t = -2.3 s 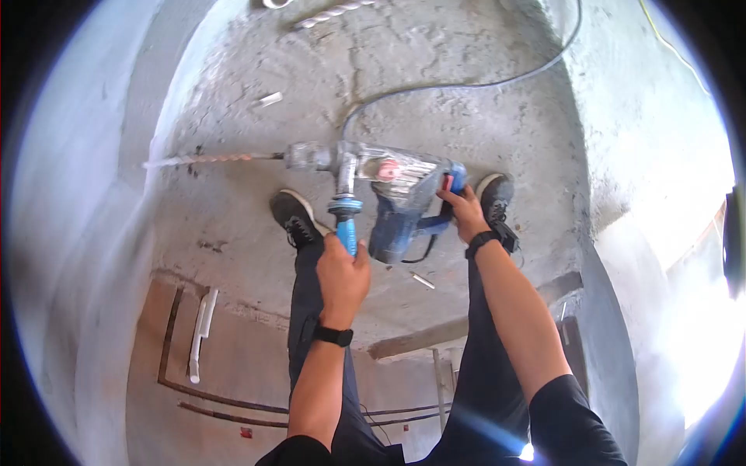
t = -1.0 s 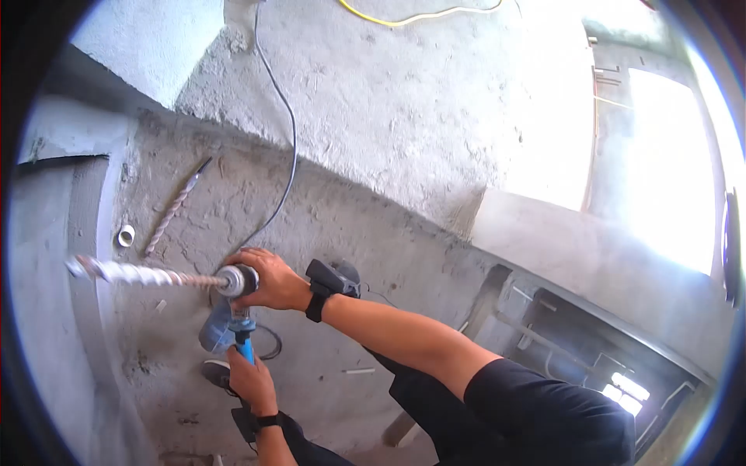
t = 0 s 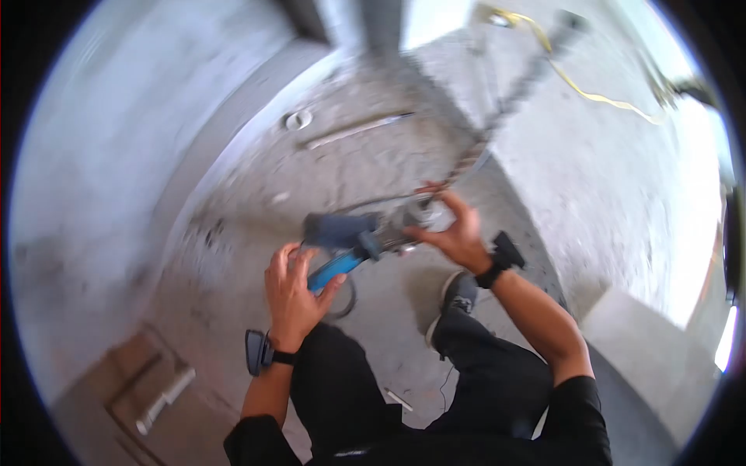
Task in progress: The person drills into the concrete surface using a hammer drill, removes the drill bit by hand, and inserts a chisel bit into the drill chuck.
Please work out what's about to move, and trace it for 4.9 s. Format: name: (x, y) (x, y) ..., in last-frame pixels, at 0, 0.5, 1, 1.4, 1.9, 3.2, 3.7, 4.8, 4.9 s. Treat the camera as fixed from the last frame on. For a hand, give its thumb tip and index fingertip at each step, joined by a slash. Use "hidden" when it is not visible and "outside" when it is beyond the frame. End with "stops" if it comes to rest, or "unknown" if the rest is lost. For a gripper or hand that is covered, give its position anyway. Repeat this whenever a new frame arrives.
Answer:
blue and gray hammer drill: (375, 233) (363, 235) (363, 244) (369, 248) (356, 246) (359, 257) (353, 252) (343, 252) (334, 254)
long spiral drill bit: (511, 107) (532, 160) (552, 204) (543, 172) (535, 192) (483, 212) (482, 205) (533, 276) (515, 308)
left hand: (339, 275)/(311, 255) (299, 460)/outside outside (366, 311)/(301, 246) (445, 263)/(433, 232) (428, 273)/(424, 244) (430, 277)/(427, 246) (423, 299)/(421, 264) (407, 305)/(408, 274)
right hand: (413, 231)/(422, 194) (417, 238)/(420, 199) (417, 262)/(418, 218) (415, 265)/(412, 229) (426, 280)/(428, 241) (436, 279)/(436, 259) (431, 280)/(434, 253) (414, 307)/(422, 272) (400, 314)/(405, 282)

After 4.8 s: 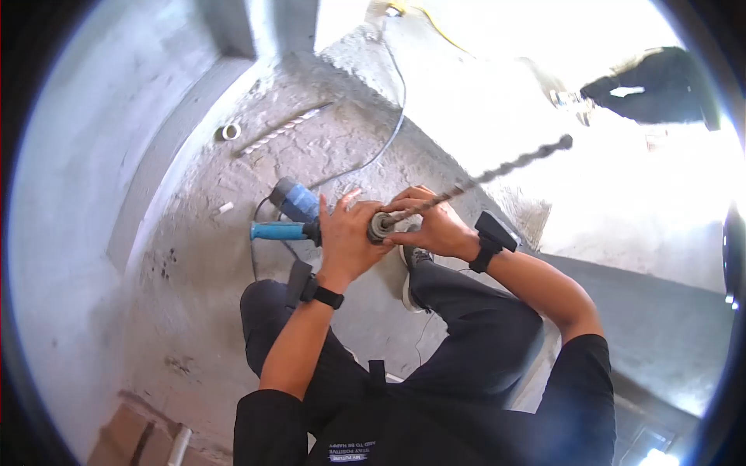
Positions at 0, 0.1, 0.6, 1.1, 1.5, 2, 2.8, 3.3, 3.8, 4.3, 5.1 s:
blue and gray hammer drill: (310, 219) (302, 224) (298, 233) (304, 230) (302, 230) (302, 226) (319, 229) (345, 216) (334, 216) (329, 220) (337, 219)
long spiral drill bit: (480, 179) (482, 203) (477, 202) (468, 195) (470, 188) (469, 186) (474, 119) (479, 122) (471, 126) stops
left hand: (393, 240)/(382, 208) (381, 249)/(375, 219) (383, 252)/(368, 225) (380, 252)/(372, 225) (376, 249)/(367, 224) (380, 250)/(371, 225) (386, 243)/(377, 228) stops
right hand: (390, 243)/(387, 210) (380, 253)/(375, 224) (375, 256)/(375, 229) (380, 256)/(376, 228) (377, 258)/(377, 232) (381, 257)/(376, 224) (451, 197)/(449, 185) (449, 137)/(456, 126) (380, 105)/(380, 95) (374, 109)/(376, 102) (391, 86)/(406, 65)

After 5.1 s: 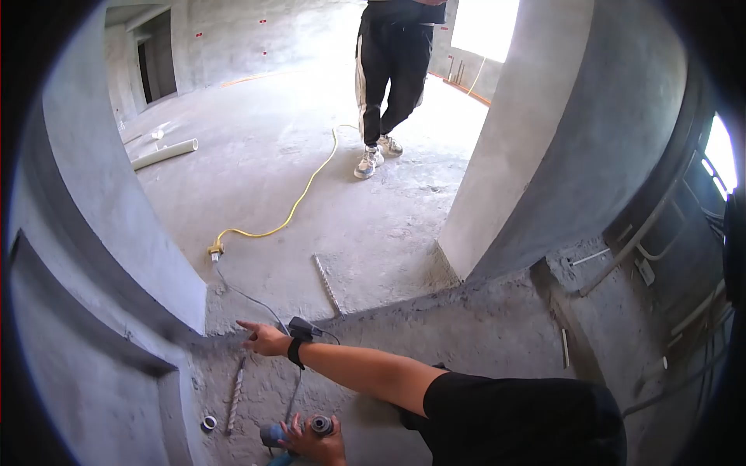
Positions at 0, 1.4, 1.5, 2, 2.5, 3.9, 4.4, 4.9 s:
flat chisel bit: hidden hidden hidden hidden hidden (214, 257) (214, 257) (276, 300)
right hand: (242, 345)/(237, 320) (277, 358)/(278, 353) (277, 358)/(278, 353) (276, 358)/(277, 353) (278, 353)/(278, 348) (268, 335)/(271, 331) (260, 314)/(252, 287) (269, 326)/(259, 318)

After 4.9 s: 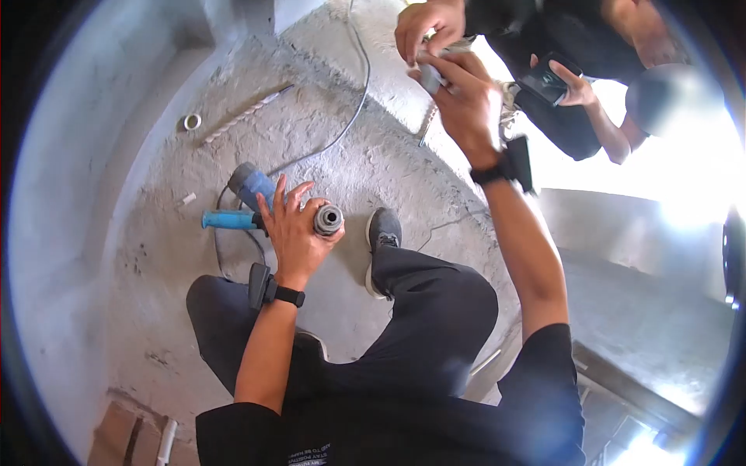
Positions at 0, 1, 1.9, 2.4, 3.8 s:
blue and gray hammer drill: (270, 207) (262, 207) (257, 208) (251, 216) (251, 222)
flat chisel bit: (434, 68) (380, 196) (383, 210) (373, 226) (377, 220)
left hand: (334, 222)/(325, 207) (335, 225)/(325, 208) (330, 238)/(320, 212) (322, 243)/(313, 222) (334, 243)/(321, 224)
right hand: (417, 78)/(421, 60) (358, 216)/(363, 193) (333, 239)/(317, 215) (325, 250)/(311, 226) (349, 245)/(340, 230)

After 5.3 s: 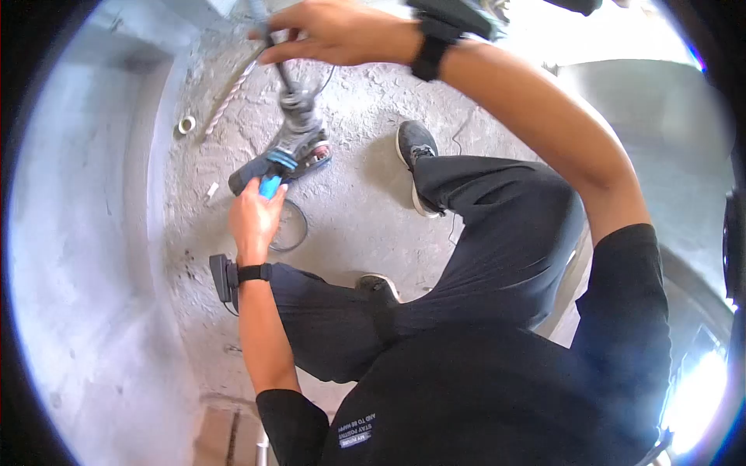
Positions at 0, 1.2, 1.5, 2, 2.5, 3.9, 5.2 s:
blue and gray hammer drill: (291, 147) (270, 138) (270, 137) (270, 134) (275, 136) stops
flat chisel bit: (273, 49) (175, 78) (174, 76) (186, 69) (200, 64) (226, 47) (223, 49)
left hand: (285, 186)/(263, 194) (269, 183)/(256, 194) (269, 181)/(255, 193) (268, 182)/(254, 193) (270, 185)/(255, 194) stops
right hand: (266, 58)/(267, 39) (286, 136)/(293, 153) (292, 145)/(305, 146) (298, 139)/(302, 152) (305, 137)/(295, 149) (308, 131)/(299, 151) (298, 146)/(311, 145)

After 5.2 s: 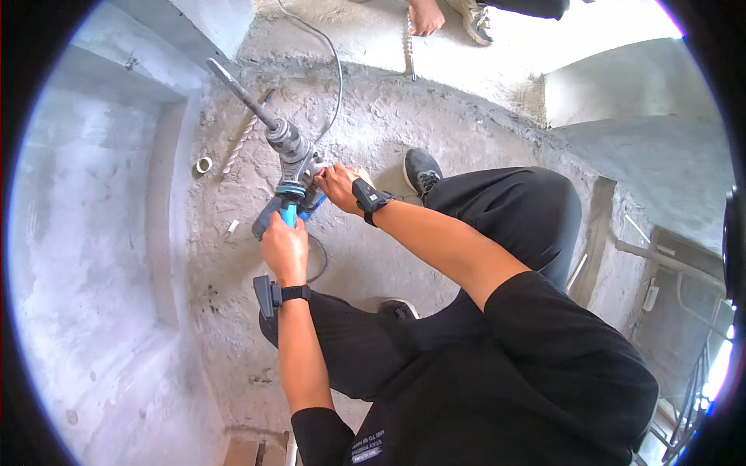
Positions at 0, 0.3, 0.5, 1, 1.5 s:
flat chisel bit: (241, 93) (226, 100) (222, 103) (223, 99) (218, 107)
right hand: (317, 180)/(328, 179) (313, 176)/(324, 179) (313, 176)/(325, 179) (313, 175)/(321, 179) (334, 202)/(343, 167)

